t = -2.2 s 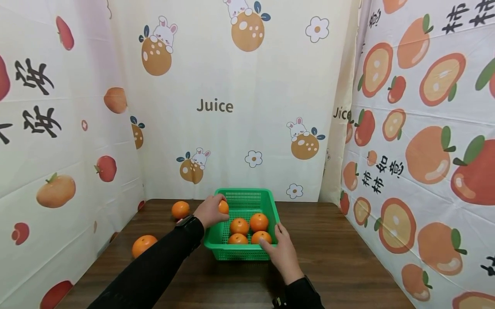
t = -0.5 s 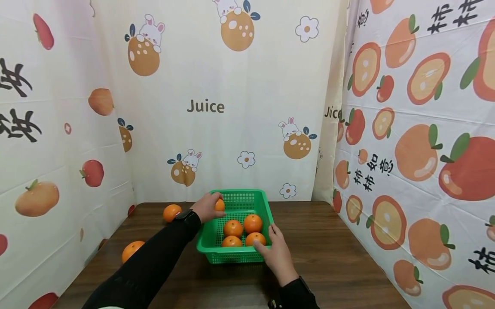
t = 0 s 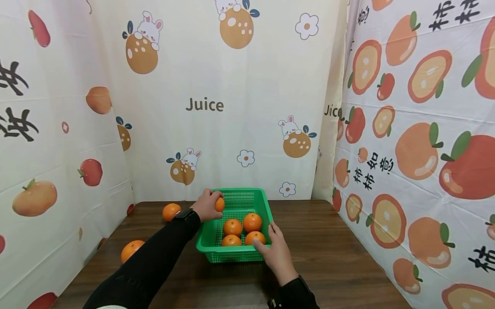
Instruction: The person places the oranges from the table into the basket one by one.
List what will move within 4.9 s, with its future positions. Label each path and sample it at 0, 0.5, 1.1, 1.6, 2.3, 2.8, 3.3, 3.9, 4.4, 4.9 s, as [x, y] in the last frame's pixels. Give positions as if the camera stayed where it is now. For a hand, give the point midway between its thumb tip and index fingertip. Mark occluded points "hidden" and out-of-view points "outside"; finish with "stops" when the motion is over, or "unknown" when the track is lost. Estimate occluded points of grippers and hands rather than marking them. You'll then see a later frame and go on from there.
orange: [217, 204] [219, 205] [219, 207] [220, 212] [220, 217] [221, 219] [221, 221] [222, 221] [222, 222] [221, 227]
left hand: [221, 207] [222, 207] [222, 209] [222, 215] [223, 221] [223, 223] [224, 223] [225, 224] [225, 224] [223, 229]

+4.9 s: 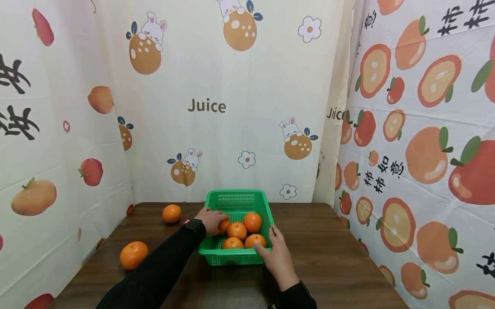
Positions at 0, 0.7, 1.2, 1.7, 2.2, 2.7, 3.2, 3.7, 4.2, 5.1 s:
left hand: [224, 227] [225, 225] [225, 223] [223, 232] [222, 239] [217, 241] [204, 244] [189, 246] [170, 242] [152, 254]

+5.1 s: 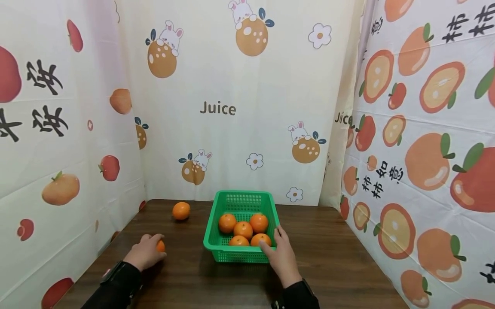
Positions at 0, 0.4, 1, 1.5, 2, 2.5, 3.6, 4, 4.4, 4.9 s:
orange: [153, 248] [159, 250] [161, 249] [166, 247] [173, 242] [184, 232] [195, 219] [198, 217] [200, 211] [210, 205]
left hand: [162, 249] [166, 254] [168, 253] [173, 249] [179, 244] [189, 234] [200, 220] [202, 217] [204, 211] [215, 204]

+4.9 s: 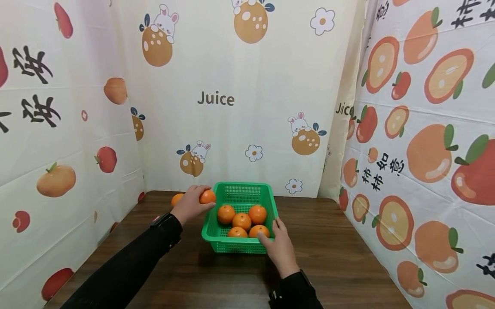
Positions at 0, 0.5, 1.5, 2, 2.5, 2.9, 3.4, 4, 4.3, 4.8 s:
orange: [207, 198] [216, 199] [218, 195] [217, 192] [218, 190] [221, 190] [225, 191] stops
left hand: [212, 197] [221, 199] [221, 194] [220, 190] [221, 188] [224, 189] [228, 191] [231, 194] stops

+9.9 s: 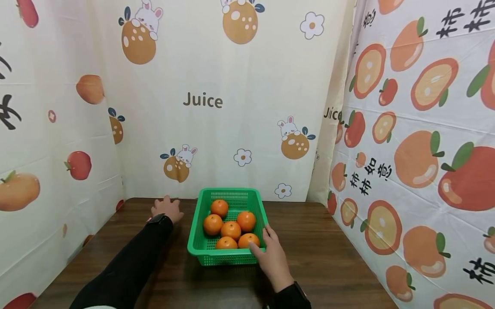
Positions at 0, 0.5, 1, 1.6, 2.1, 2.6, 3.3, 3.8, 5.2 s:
orange: hidden hidden hidden [167, 232] [170, 237] [171, 239] [174, 237] [179, 216] [216, 198]
left hand: [178, 209] [171, 213] [170, 220] [175, 231] [178, 237] [180, 241] [181, 241] [186, 222] [221, 203]

